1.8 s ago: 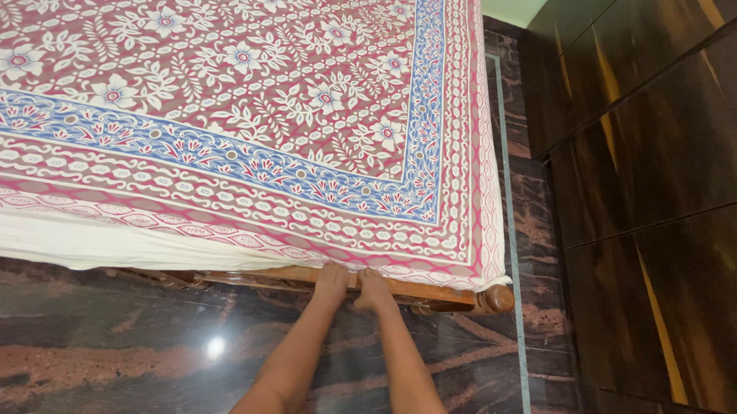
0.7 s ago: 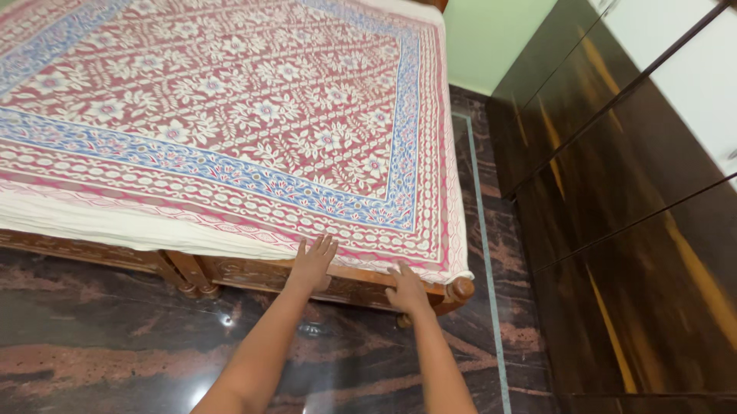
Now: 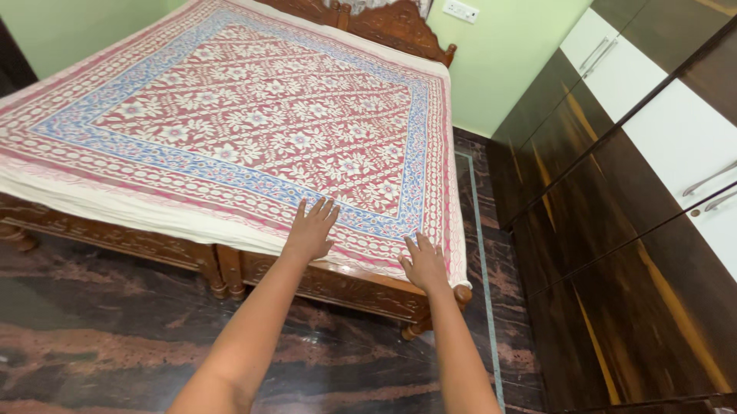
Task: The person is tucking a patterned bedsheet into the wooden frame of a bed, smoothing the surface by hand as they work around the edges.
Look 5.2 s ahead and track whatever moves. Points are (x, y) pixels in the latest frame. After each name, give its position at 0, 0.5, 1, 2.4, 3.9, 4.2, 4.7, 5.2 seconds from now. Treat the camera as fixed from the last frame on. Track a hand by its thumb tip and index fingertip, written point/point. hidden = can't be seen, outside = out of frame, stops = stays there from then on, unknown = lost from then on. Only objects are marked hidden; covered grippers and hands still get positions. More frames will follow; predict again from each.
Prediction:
left hand: (331, 243)/(337, 206) (255, 232)/(258, 190) (173, 217)/(172, 172) (44, 210)/(45, 162) outside outside outside outside/(10, 161)
right hand: (400, 258)/(407, 236) (352, 233)/(361, 210) (288, 218)/(299, 193) (165, 212)/(181, 189) (96, 206)/(120, 184) (90, 209)/(116, 189) (95, 218)/(120, 196) (113, 224)/(138, 206)

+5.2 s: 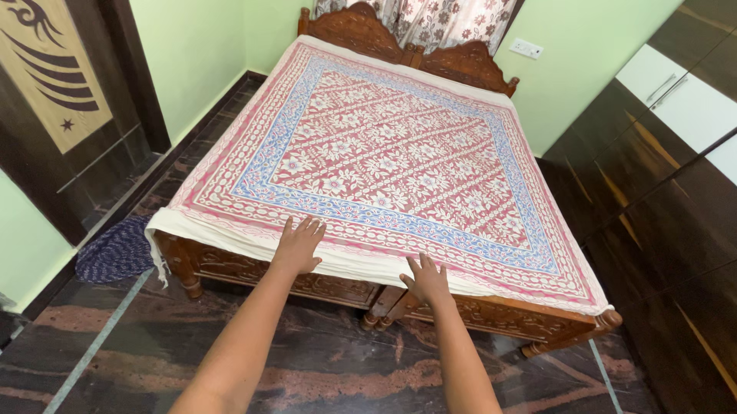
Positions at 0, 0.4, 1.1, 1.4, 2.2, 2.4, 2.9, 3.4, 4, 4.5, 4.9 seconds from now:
pink and blue floral bedsheet: (391, 153) (391, 153) (391, 153) (391, 153) (391, 153) (385, 179) (381, 184) stops
left hand: (318, 261)/(323, 225) (314, 264)/(319, 231) (312, 279)/(316, 249) (316, 285)/(321, 256) (322, 272)/(327, 246) (322, 271)/(327, 247) (320, 271)/(327, 248) (343, 263)/(346, 261) (340, 279)/(345, 265) (343, 287)/(346, 264) (340, 288)/(343, 279)
right hand: (401, 276)/(409, 256) (396, 277)/(404, 259) (392, 298)/(401, 281) (388, 299)/(396, 280) (391, 267)/(392, 251) (394, 266)/(393, 266) (386, 268)/(386, 253) (382, 263)/(381, 262) (383, 283)/(380, 276) (376, 287)/(378, 269) (372, 288)/(378, 280)

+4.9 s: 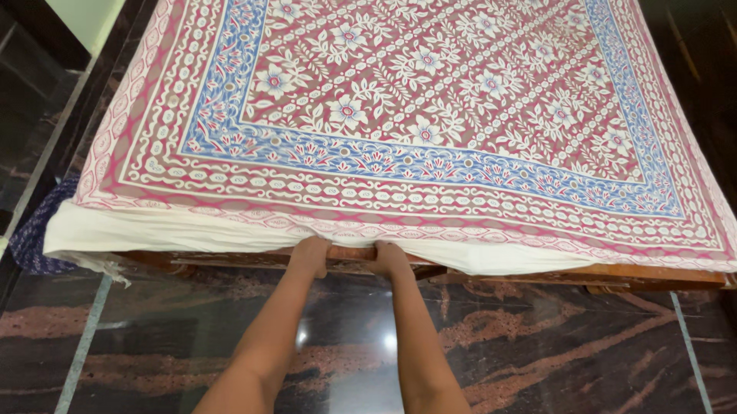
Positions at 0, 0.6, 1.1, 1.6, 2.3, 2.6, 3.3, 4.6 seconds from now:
pink and blue floral bedsheet: (389, 94) (393, 99) (397, 98) (396, 96) (409, 106) (409, 105) (411, 109) (407, 92)
left hand: (319, 270)/(324, 254) (326, 248)/(329, 244) (318, 251)/(328, 233) (383, 246)/(399, 219) (395, 271)/(402, 235) (393, 283)/(398, 241) (396, 261)/(396, 259) (393, 259)/(398, 241)
right hand: (368, 264)/(377, 248) (374, 268)/(376, 237) (468, 248)/(470, 232) (461, 209)/(460, 207) (413, 263)/(422, 235) (412, 268)/(418, 237) (408, 281)/(413, 262) (404, 257)/(410, 242)

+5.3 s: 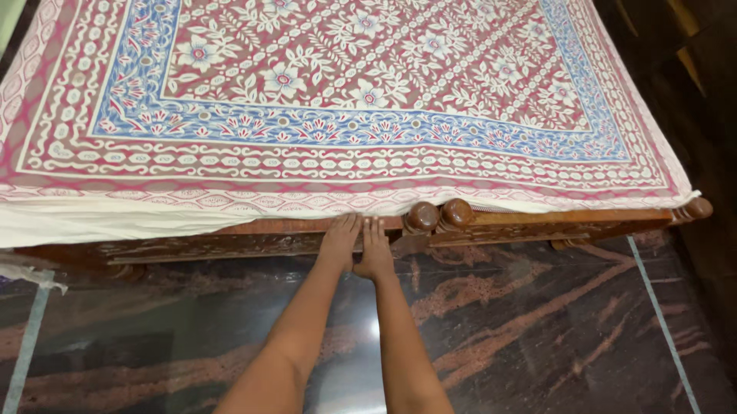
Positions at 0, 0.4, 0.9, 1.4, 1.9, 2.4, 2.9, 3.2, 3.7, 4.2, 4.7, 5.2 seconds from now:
left hand: (349, 254)/(358, 215) (332, 273)/(347, 230) (313, 290)/(323, 231) (229, 345)/(232, 271) outside outside outside outside outside outside outside outside
right hand: (352, 263)/(368, 218) (389, 288)/(394, 257) (418, 295)/(428, 257) (375, 324)/(392, 275) (257, 385)/(281, 323) outside/(175, 346) outside/(119, 349) (80, 413)/(111, 341) (62, 395)/(98, 328) (110, 397)/(141, 337) (155, 370)/(180, 322) (177, 345)/(191, 309)

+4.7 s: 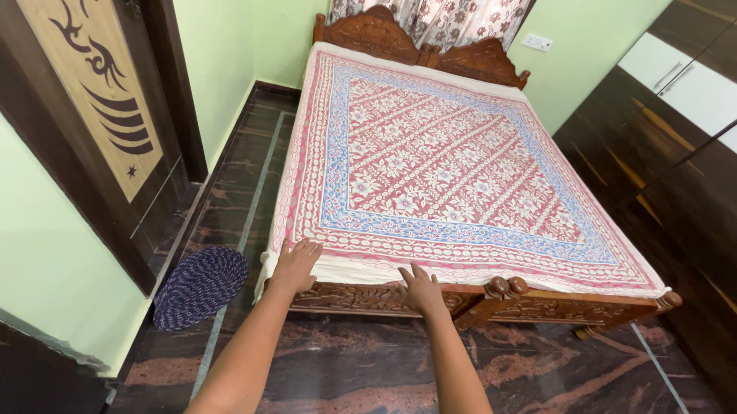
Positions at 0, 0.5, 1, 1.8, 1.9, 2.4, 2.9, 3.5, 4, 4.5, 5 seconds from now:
pink and blue floral bedsheet: (443, 152) (443, 152) (443, 152) (439, 145) (437, 149) (437, 165) (436, 164) (437, 162) (435, 166) stops
left hand: (312, 279)/(319, 245) (297, 284)/(299, 255) (298, 278)/(295, 253) (289, 248)/(290, 248) (295, 254)/(298, 245) (341, 276)/(341, 278) (339, 279)/(339, 271) (335, 291)/(334, 278) (332, 287)/(335, 277) (344, 290)/(351, 271) (361, 279)/(361, 274)
right hand: (396, 285)/(402, 266) (380, 296)/(384, 279) (363, 295)/(366, 281) (362, 295)/(363, 285) (364, 292)/(366, 279) (367, 278)/(366, 278) (364, 286)/(363, 272) (362, 296)/(360, 279) (358, 289)/(358, 274) (385, 278)/(384, 262) (379, 286)/(381, 269)

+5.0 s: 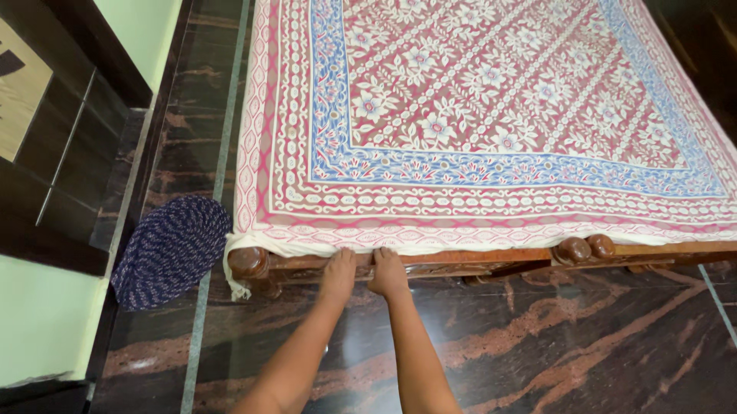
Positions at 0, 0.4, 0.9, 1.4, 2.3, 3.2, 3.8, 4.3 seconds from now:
left hand: (349, 265)/(349, 256) (347, 267)/(349, 261) (345, 262)/(348, 253) (338, 282)/(344, 262) (327, 310)/(337, 266) (226, 295)/(235, 251) (119, 351)/(101, 293) outside
right hand: (373, 275)/(377, 250) (369, 277)/(373, 261) (401, 271)/(405, 250) (394, 275)/(398, 264) (391, 315)/(393, 282) (420, 296)/(435, 250) (350, 322)/(366, 266) (250, 320)/(274, 257)

